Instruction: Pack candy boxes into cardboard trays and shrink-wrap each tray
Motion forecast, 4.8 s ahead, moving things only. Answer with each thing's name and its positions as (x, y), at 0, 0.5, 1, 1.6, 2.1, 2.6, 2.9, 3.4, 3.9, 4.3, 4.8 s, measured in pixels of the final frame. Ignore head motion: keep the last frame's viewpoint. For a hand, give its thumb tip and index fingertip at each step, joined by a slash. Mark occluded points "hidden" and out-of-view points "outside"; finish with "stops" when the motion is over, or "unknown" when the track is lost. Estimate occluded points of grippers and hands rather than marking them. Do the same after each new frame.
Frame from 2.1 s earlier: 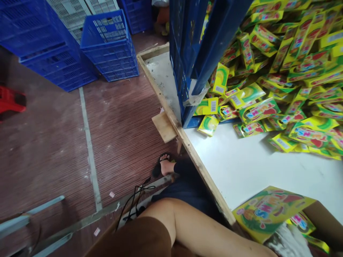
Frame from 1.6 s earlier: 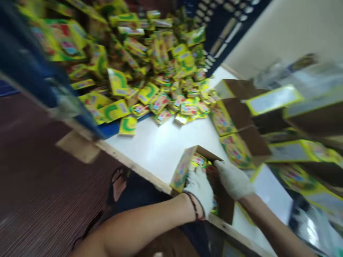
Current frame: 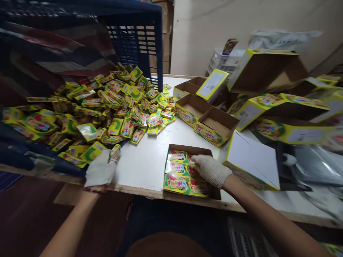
yellow-green candy box: (115, 153) (185, 184) (177, 184) stops
yellow-green candy box: (128, 128) (128, 128) (129, 129) (168, 151) (197, 139) (194, 160) (193, 160) hidden hidden hidden hidden
yellow-green candy box: hidden hidden hidden (143, 141) (143, 141) (143, 141) (143, 141) (144, 142) (183, 164) (184, 160) hidden
left hand: (119, 156)/(118, 155) (189, 178)/(187, 174) (139, 148)/(137, 144) (166, 148)/(168, 145) (192, 158)/(193, 160) (195, 185)/(189, 178) (187, 171)/(183, 169) (139, 148)/(139, 141) (178, 174)/(177, 158) (171, 167)/(179, 150) (125, 153)/(119, 144)
right hand: (197, 165)/(192, 164) (197, 165)/(196, 162) (194, 170)/(191, 167) (182, 148)/(178, 131) (199, 143)/(194, 140) (197, 162)/(195, 158) (199, 169)/(195, 157) (205, 173)/(193, 161) (206, 174)/(196, 162) (194, 154)/(189, 149) (185, 167)/(184, 169)

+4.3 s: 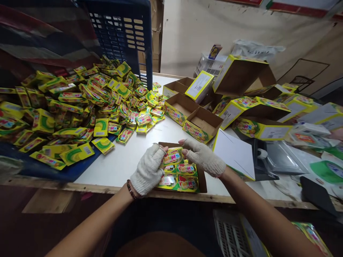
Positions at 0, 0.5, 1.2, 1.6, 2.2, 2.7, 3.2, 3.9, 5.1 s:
yellow-green candy box: (103, 145) (104, 147) (169, 147) (164, 154) (165, 153) (165, 153) (165, 153) hidden hidden
yellow-green candy box: (101, 127) (101, 127) (101, 127) (101, 127) (111, 136) (190, 178) (182, 184) hidden hidden
yellow-green candy box: (78, 153) (78, 153) (78, 153) (78, 153) (78, 153) (78, 153) (82, 153) (156, 179) hidden
yellow-green candy box: hidden hidden (110, 129) (110, 129) (110, 129) (110, 129) (110, 129) (110, 129) (100, 150)
left hand: (160, 165)/(167, 148) (110, 153)/(104, 144) (162, 153)/(161, 148) (157, 169)/(157, 164) (117, 140)/(117, 139) (176, 188)/(167, 187) (87, 165)/(86, 155) (160, 165)/(167, 146) (131, 145)/(123, 139)
right hand: (182, 151)/(178, 146) (173, 164)/(172, 167) (176, 146)/(176, 146) (170, 154)/(169, 156) (174, 155)/(173, 149) (186, 174)/(186, 173) (182, 185)/(184, 185) (164, 161)/(152, 157) (181, 160)/(180, 159)

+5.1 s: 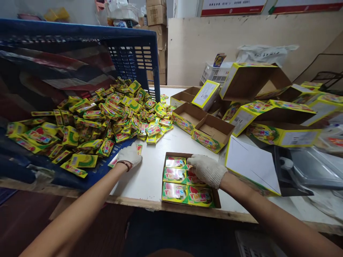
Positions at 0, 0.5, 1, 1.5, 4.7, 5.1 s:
large blue plastic crate: (83, 96) (83, 96) (83, 96) (83, 96) (100, 98) (84, 96)
yellow-green candy box: (115, 160) (130, 165) stops
yellow-green candy box: (138, 148) (185, 152) (191, 162) (196, 164) (196, 164) hidden
left hand: (142, 155)/(135, 149) (181, 151)/(179, 154) (186, 183)/(183, 180) (206, 190)/(203, 165) (141, 64)/(133, 58) (137, 167)/(126, 166)
right hand: (192, 170)/(191, 169) (188, 155)/(184, 153) (197, 153)/(193, 155) (201, 159)/(198, 158) (197, 158)/(196, 160) (168, 139)/(165, 138)

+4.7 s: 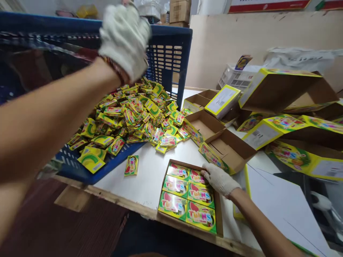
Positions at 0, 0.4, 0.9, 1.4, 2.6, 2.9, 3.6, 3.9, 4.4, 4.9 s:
large blue plastic crate: (110, 96) (99, 92) stops
yellow-green candy box: (132, 165) (132, 164) (143, 161) hidden hidden hidden hidden hidden hidden hidden
yellow-green candy box: (168, 141) (167, 142) (166, 146) (149, 156) hidden hidden hidden hidden hidden hidden
yellow-green candy box: (91, 162) (91, 162) (91, 162) (91, 162) (127, 169) (159, 177) (170, 185) hidden hidden hidden
yellow-green candy box: hidden hidden hidden hidden hidden hidden hidden (165, 147) (179, 165) (175, 168)
left hand: (156, 64)/(149, 56) (139, 168)/(130, 164) (142, 160)/(142, 166) unknown
right hand: (204, 170)/(203, 171) (174, 144)/(172, 142) (164, 148)/(167, 145) (147, 167)/(148, 152) (171, 197)/(173, 202) (173, 171)/(170, 161) (186, 185)/(183, 187) (181, 180)/(179, 181) (186, 164)/(183, 160) (180, 168)/(182, 168)

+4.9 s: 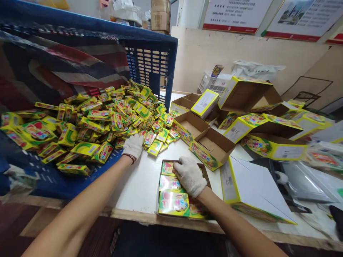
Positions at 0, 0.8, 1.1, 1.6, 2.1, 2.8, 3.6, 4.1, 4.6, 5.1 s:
yellow-green candy box: (140, 137) (182, 166) (178, 174) (168, 183) hidden hidden hidden hidden hidden hidden
yellow-green candy box: hidden hidden hidden (111, 146) (160, 154) (172, 167) stops
yellow-green candy box: hidden (149, 139) (149, 139) (149, 139) (149, 139) (149, 139) (178, 170) (207, 201) (198, 207) (201, 206)
yellow-green candy box: hidden hidden hidden hidden hidden hidden hidden (153, 138) (167, 152) (184, 163)
left hand: (141, 144)/(144, 140) (175, 167)/(176, 168) (176, 201)/(171, 201) (117, 151)/(102, 140) (153, 153)/(149, 151) (168, 164)/(165, 152) unknown
right hand: (174, 167)/(175, 167) (179, 169)/(174, 155) (177, 170)/(172, 163) (172, 177)/(166, 176) (171, 157)/(169, 145) (177, 165)/(173, 153) (177, 169)/(178, 155) (206, 194)/(202, 193) (202, 212)/(197, 198) (207, 204)/(201, 201)

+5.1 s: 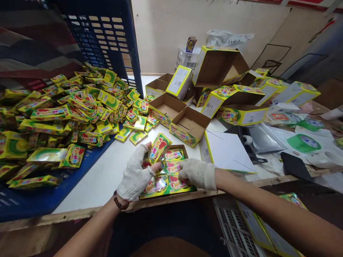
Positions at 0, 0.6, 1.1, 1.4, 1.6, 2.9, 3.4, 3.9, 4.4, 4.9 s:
yellow-green candy box: (159, 148) (177, 165) (177, 165) (177, 165) (177, 165) hidden hidden hidden hidden hidden
yellow-green candy box: (138, 137) (140, 135) (132, 136) (161, 139) (173, 146) (171, 154) (173, 154) (173, 154) (173, 154) hidden
yellow-green candy box: hidden hidden hidden hidden hidden (157, 144) (154, 151) (181, 178) (176, 183) (180, 183)
yellow-green candy box: hidden hidden hidden hidden hidden hidden hidden hidden (126, 133) (141, 142)
left hand: (159, 163)/(151, 143) (143, 139)/(141, 135) (127, 134)/(136, 137) unknown
right hand: (187, 180)/(182, 178) (180, 158)/(178, 158) (178, 164)/(178, 164) (171, 138)/(169, 124) (178, 139)/(175, 138) (180, 159)/(176, 152) (177, 162)/(174, 160) (181, 171)/(177, 171) (172, 174)/(174, 174) (174, 155)/(171, 149)

